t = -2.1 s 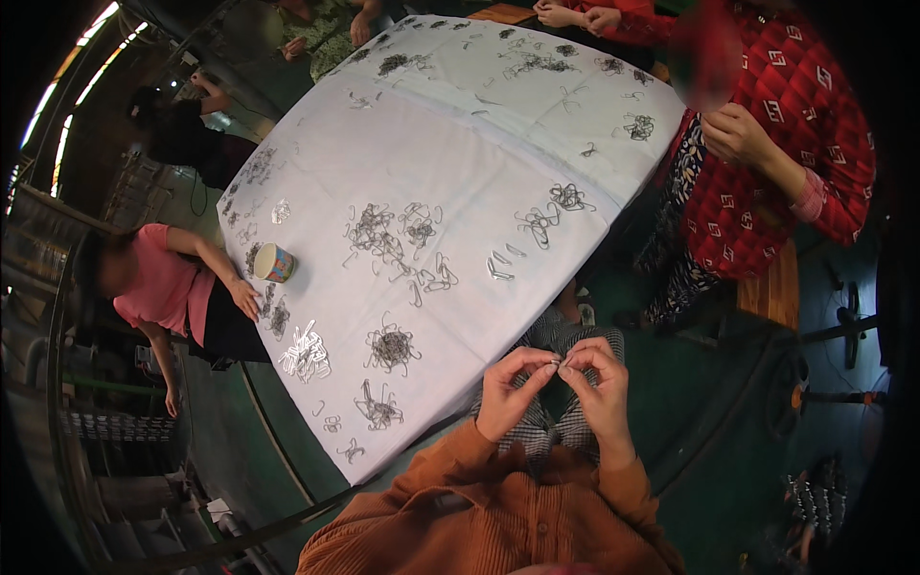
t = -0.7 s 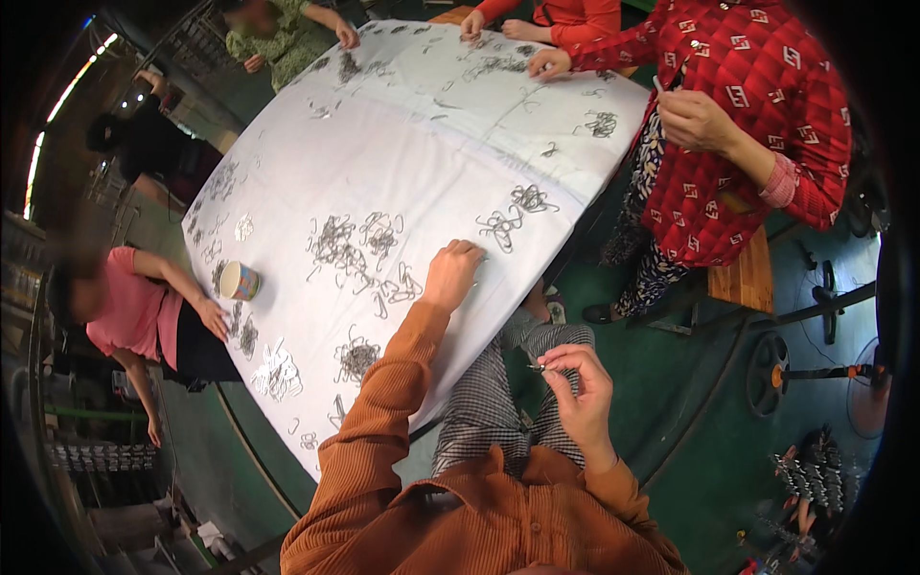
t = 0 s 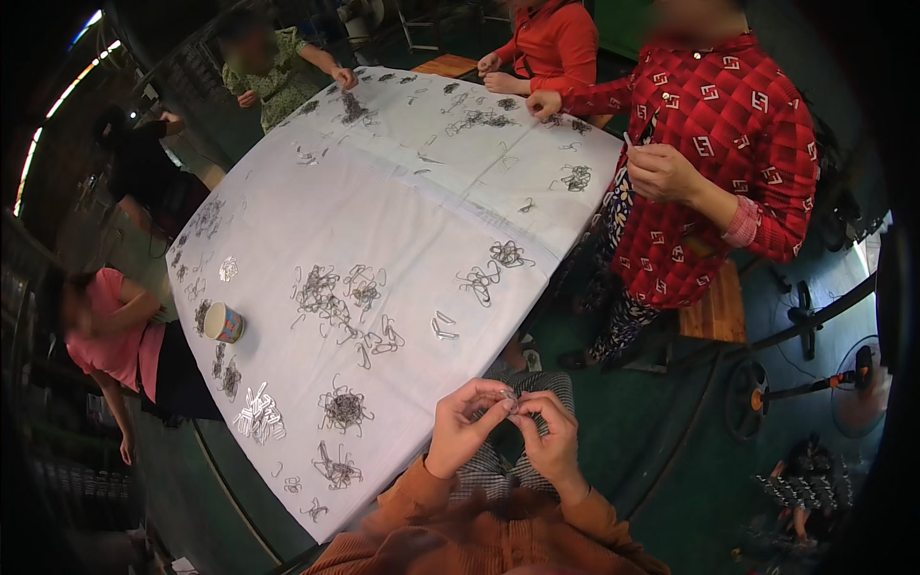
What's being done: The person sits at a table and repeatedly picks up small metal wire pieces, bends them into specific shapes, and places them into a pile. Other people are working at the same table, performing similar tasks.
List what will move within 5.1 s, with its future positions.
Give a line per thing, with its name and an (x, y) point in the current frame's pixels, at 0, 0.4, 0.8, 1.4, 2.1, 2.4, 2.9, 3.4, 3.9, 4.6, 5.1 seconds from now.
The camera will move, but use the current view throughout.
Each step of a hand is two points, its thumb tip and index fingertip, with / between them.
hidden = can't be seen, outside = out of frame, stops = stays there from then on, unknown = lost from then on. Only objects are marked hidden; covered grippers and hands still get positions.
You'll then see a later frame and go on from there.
small bunch of metal hooks and clips: (513, 404) (507, 417) (501, 418) (510, 432) (501, 422) (503, 421) (500, 424) (497, 427) (495, 431) (486, 412) (486, 408)
bent wire hook: hidden hidden hidden hidden hidden hidden hidden (392, 326) (417, 323) (493, 414) hidden
left hand: (507, 405)/(507, 390) (501, 416)/(503, 404) (497, 424)/(498, 414) (503, 434)/(507, 426) (502, 427)/(504, 416) (502, 426)/(502, 417) (500, 449)/(501, 431) (497, 436)/(495, 424) (495, 437)/(496, 427) (485, 421)/(472, 392) (466, 406)/(468, 383)
right hand: (516, 414)/(521, 411) (508, 424)/(512, 420) (504, 425)/(507, 421) (521, 428)/(519, 420) (515, 370)/(512, 366) (457, 324)/(459, 321) (410, 333)/(411, 328) (404, 326)/(402, 321) (421, 331)/(419, 332) (498, 413)/(498, 408) (495, 411)/(497, 410)

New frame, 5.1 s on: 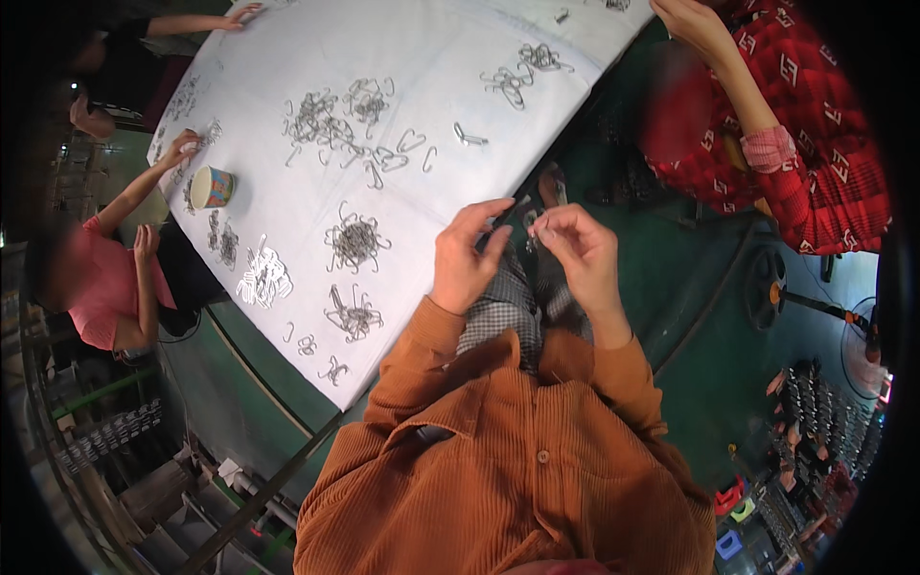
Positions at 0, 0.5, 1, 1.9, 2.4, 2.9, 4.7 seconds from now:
small bunch of metal hooks and clips: (530, 227) (540, 236) (536, 244) (533, 250) (532, 252) (529, 240) (544, 240)
flat silver metal clip: (474, 139) (500, 178) (530, 230) hidden hidden hidden hidden
flat silver metal clip: (459, 131) (459, 131) (459, 131) (459, 131) (459, 131) (459, 131) (542, 234)
bent wire hook: (428, 160) (428, 160) (428, 160) (427, 154) (520, 206) (535, 240) hidden
left hand: (503, 226)/(506, 197) (470, 148)/(479, 136) (531, 235)/(526, 217) (527, 260)/(524, 253) (533, 254)/(532, 242) (524, 251)/(524, 239) (537, 245)/(539, 227)
right hand: (542, 232)/(544, 231) (549, 237)/(552, 235) (543, 245)/(548, 245) (444, 154)/(438, 149) (536, 202)/(529, 198) (539, 245)/(545, 242) (550, 254)/(554, 251)

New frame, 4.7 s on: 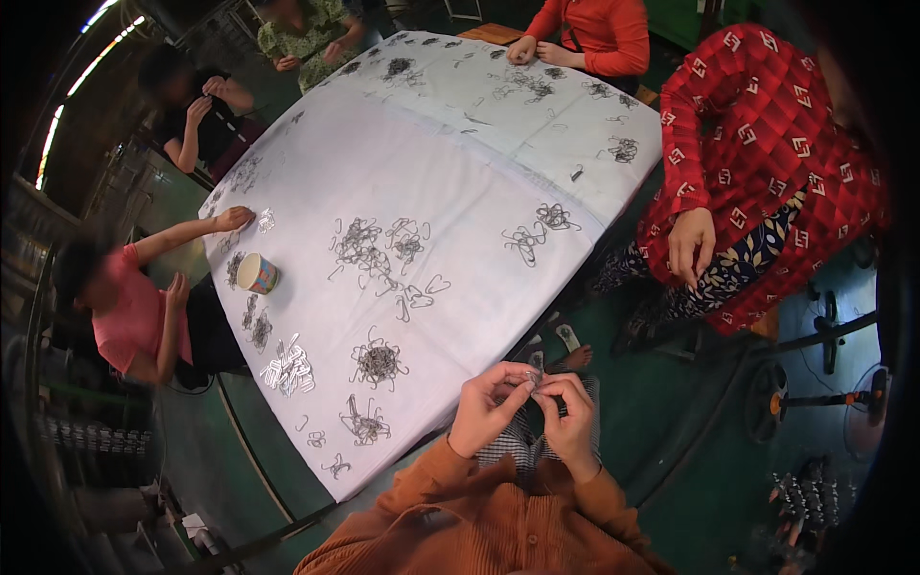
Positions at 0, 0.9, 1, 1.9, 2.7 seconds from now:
bent wire hook: (438, 285) (438, 285) (438, 285) (420, 289) (445, 278)
right hand: (541, 394)/(544, 392) (539, 397)/(540, 396) (540, 397)/(541, 395) (427, 288)/(421, 288) (456, 280)/(456, 282)

